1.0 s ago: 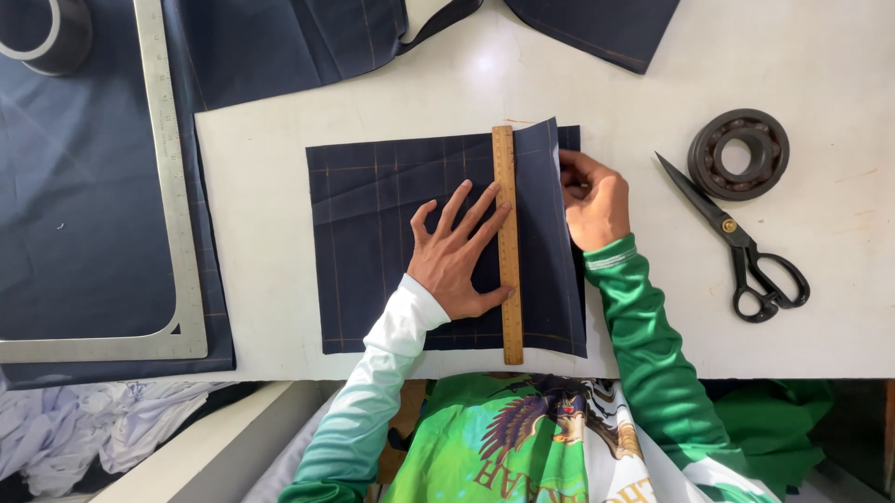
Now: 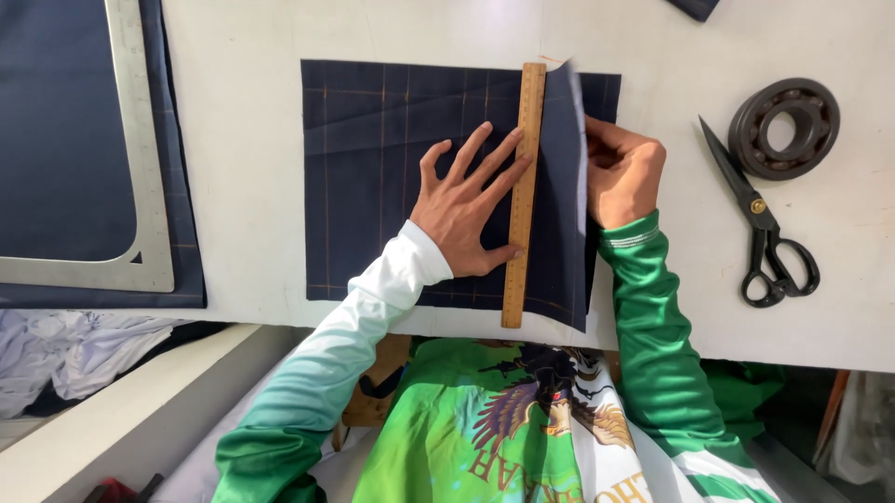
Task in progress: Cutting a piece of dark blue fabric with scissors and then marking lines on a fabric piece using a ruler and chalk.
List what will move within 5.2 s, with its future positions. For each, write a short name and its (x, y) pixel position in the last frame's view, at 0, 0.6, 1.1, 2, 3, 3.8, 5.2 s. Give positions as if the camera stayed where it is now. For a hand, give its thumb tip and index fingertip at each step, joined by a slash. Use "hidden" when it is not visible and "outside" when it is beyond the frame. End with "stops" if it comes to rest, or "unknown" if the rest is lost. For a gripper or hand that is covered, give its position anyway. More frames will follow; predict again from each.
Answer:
wooden ruler: (523, 196) (525, 187) (522, 202) (488, 211) (468, 197) stops
orange-red tailor's chalk: hidden (534, 368) (633, 330) (588, 293) (573, 221) stops
left hand: (518, 253)/(530, 155) (522, 252)/(531, 155) (515, 254)/(530, 162) (469, 271)/(473, 162) (475, 237)/(483, 141) (483, 242)/(483, 145) (482, 239)/(483, 144)
right hand: (560, 140)/(568, 114) (545, 370)/(525, 347) (645, 317)/(624, 314) (556, 277)/(568, 257) (542, 213)/(545, 181) (540, 212)/(543, 184) (541, 216)/(553, 177)

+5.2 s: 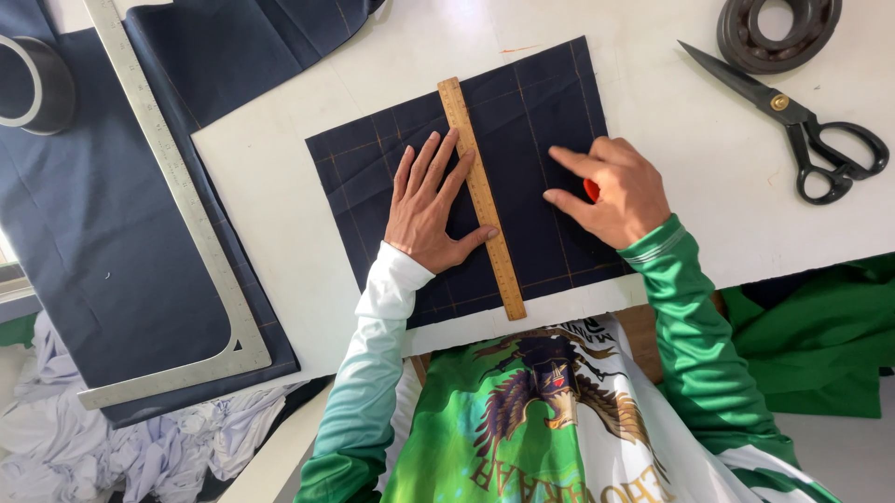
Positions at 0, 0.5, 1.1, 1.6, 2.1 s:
orange-red tailor's chalk: (592, 189) (659, 216) (640, 224) hidden hidden
right hand: (555, 194)/(553, 154) (608, 214)/(635, 212) (611, 205)/(615, 218) (597, 225)/(597, 237) (552, 222)/(559, 189)

